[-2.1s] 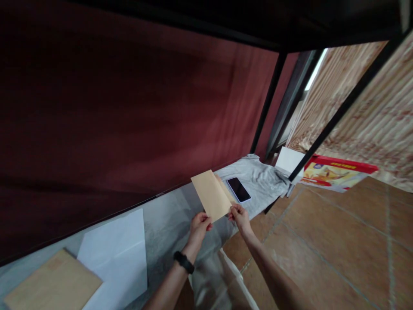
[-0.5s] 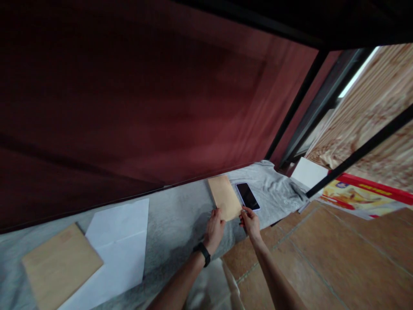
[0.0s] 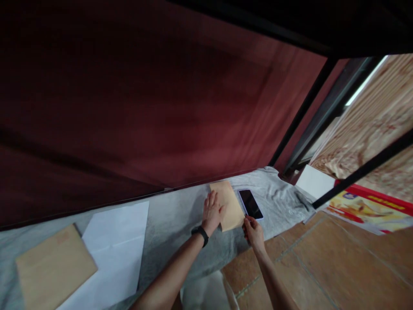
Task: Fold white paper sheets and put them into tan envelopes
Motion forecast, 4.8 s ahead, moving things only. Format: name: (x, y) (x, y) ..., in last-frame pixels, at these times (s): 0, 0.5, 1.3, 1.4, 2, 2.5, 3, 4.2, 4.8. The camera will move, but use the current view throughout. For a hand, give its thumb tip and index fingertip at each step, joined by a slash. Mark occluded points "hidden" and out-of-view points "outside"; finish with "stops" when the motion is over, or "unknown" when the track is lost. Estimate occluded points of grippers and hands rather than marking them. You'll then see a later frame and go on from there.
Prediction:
tan envelope: (55, 267) (55, 267) (55, 267) (55, 267) (36, 283) (11, 292) (100, 253) (22, 293) (30, 292)
white paper sheet: (114, 248) (114, 248) (114, 248) (114, 248) (52, 296) outside outside (81, 281) (154, 250)
left hand: (222, 206)/(219, 194) (234, 204)/(233, 194) (221, 225)/(221, 208) (197, 239)/(196, 220) (58, 298)/(27, 304) unknown
right hand: (245, 217)/(244, 218) (245, 219)/(243, 220) (247, 222)/(247, 218) (249, 226)/(250, 221) (136, 264)/(133, 258) (83, 280)/(85, 283) (137, 265)/(146, 265) (154, 251)/(155, 256) (197, 236)/(198, 242)

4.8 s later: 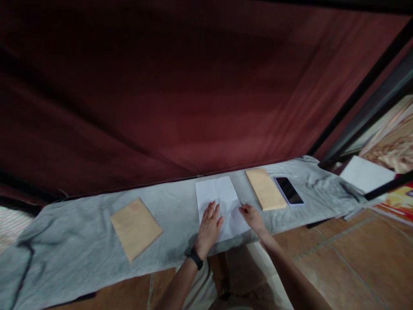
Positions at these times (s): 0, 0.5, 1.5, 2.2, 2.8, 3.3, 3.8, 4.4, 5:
white paper sheet: (221, 207) (222, 202) (220, 202) (223, 208) (221, 216) (224, 216) (220, 207) (218, 203) (217, 202)
left hand: (222, 218)/(220, 206) (220, 210)/(221, 196) (206, 212)/(200, 199) (213, 246)/(218, 229) (212, 246)/(220, 241) (205, 237)/(207, 231) (201, 220)/(201, 227) (199, 212)/(200, 217) (199, 211)/(198, 214)
right hand: (239, 210)/(241, 215) (223, 198)/(219, 193) (230, 208)/(228, 196) (244, 235)/(239, 219) (251, 236)/(238, 223) (248, 224)/(243, 224) (240, 204)/(239, 210) (236, 199)/(238, 202) (235, 197)/(235, 194)

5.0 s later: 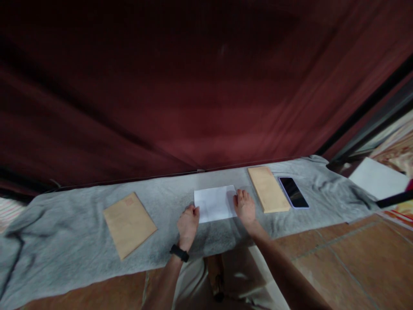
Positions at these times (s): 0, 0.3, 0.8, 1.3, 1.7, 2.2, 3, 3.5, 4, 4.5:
left hand: (197, 209)/(195, 212) (197, 209)/(195, 211) (200, 207)/(198, 203) (215, 207)/(216, 195) (214, 206)/(214, 194) (201, 209)/(194, 198) (196, 212)/(192, 201) (223, 213)/(222, 201) (200, 212)/(197, 203) (199, 219)/(195, 218)
right hand: (235, 197)/(235, 193) (222, 207)/(222, 196) (221, 210)/(222, 198) (220, 204)/(219, 196) (215, 201)/(214, 192) (227, 203)/(228, 192) (223, 218)/(225, 204) (228, 220)/(231, 206) (228, 221)/(232, 206) (227, 224)/(226, 208)

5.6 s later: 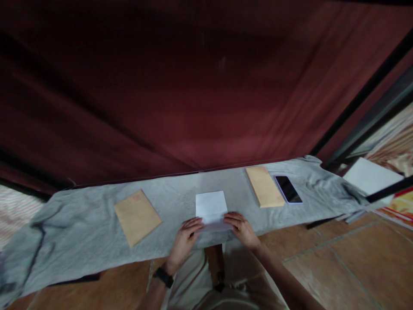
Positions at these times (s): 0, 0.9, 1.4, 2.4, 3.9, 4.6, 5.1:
white paper sheet: (212, 211) (211, 203) (211, 204) (210, 203) (210, 202) (209, 202) (210, 199)
left hand: (198, 231)/(204, 227) (197, 205)/(198, 208) (198, 203)/(196, 207) (197, 203)/(194, 204) (204, 209)/(199, 198) (202, 204)/(198, 197) (199, 195)/(201, 194)
right hand: (232, 225)/(222, 221) (226, 203)/(226, 204) (226, 201)/(227, 203) (212, 208)/(213, 197) (217, 206)/(219, 194) (219, 206)/(221, 194) (220, 199)/(216, 200)

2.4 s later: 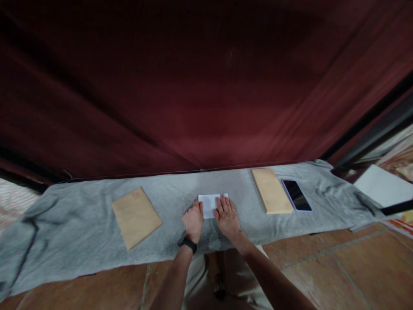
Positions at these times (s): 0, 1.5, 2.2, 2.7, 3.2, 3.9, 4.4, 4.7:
left hand: (200, 204)/(196, 205) (206, 212)/(202, 200) (205, 206)/(201, 198) (203, 198)/(205, 196) (214, 211)/(211, 209) (226, 216)/(224, 205) (214, 213)/(209, 200) (215, 213)/(213, 201)
right hand: (216, 211)/(217, 199) (220, 208)/(223, 197) (223, 209)/(226, 197) (225, 203)/(220, 203) (231, 204)/(226, 195) (223, 219)/(219, 206) (228, 221)/(231, 207) (226, 222)/(226, 209)

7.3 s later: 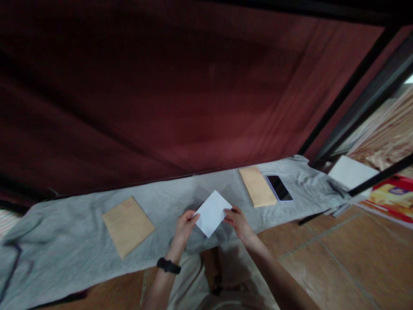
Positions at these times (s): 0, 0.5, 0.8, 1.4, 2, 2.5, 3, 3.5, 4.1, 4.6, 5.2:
white paper sheet: (212, 213) (216, 213) (215, 214) (216, 214) (217, 215) (212, 217) (217, 216) (206, 202) (213, 213) stops
left hand: (201, 214)/(199, 217) (202, 226)/(208, 226) (202, 231)/(210, 228) (213, 222)/(208, 208) (212, 223)/(205, 209) (209, 225)/(203, 212) (208, 228)/(202, 214) (195, 212)/(194, 196) (214, 232)/(214, 216) (211, 222)/(209, 209) (203, 221)/(198, 208)
right hand: (225, 209)/(225, 209) (229, 203)/(228, 200) (216, 221)/(214, 210) (222, 220)/(223, 207) (229, 208)/(229, 199) (220, 217)/(219, 206) (221, 211)/(219, 203) (220, 202)/(214, 202) (225, 226)/(214, 218) (215, 219)/(211, 209) (222, 218)/(224, 205)

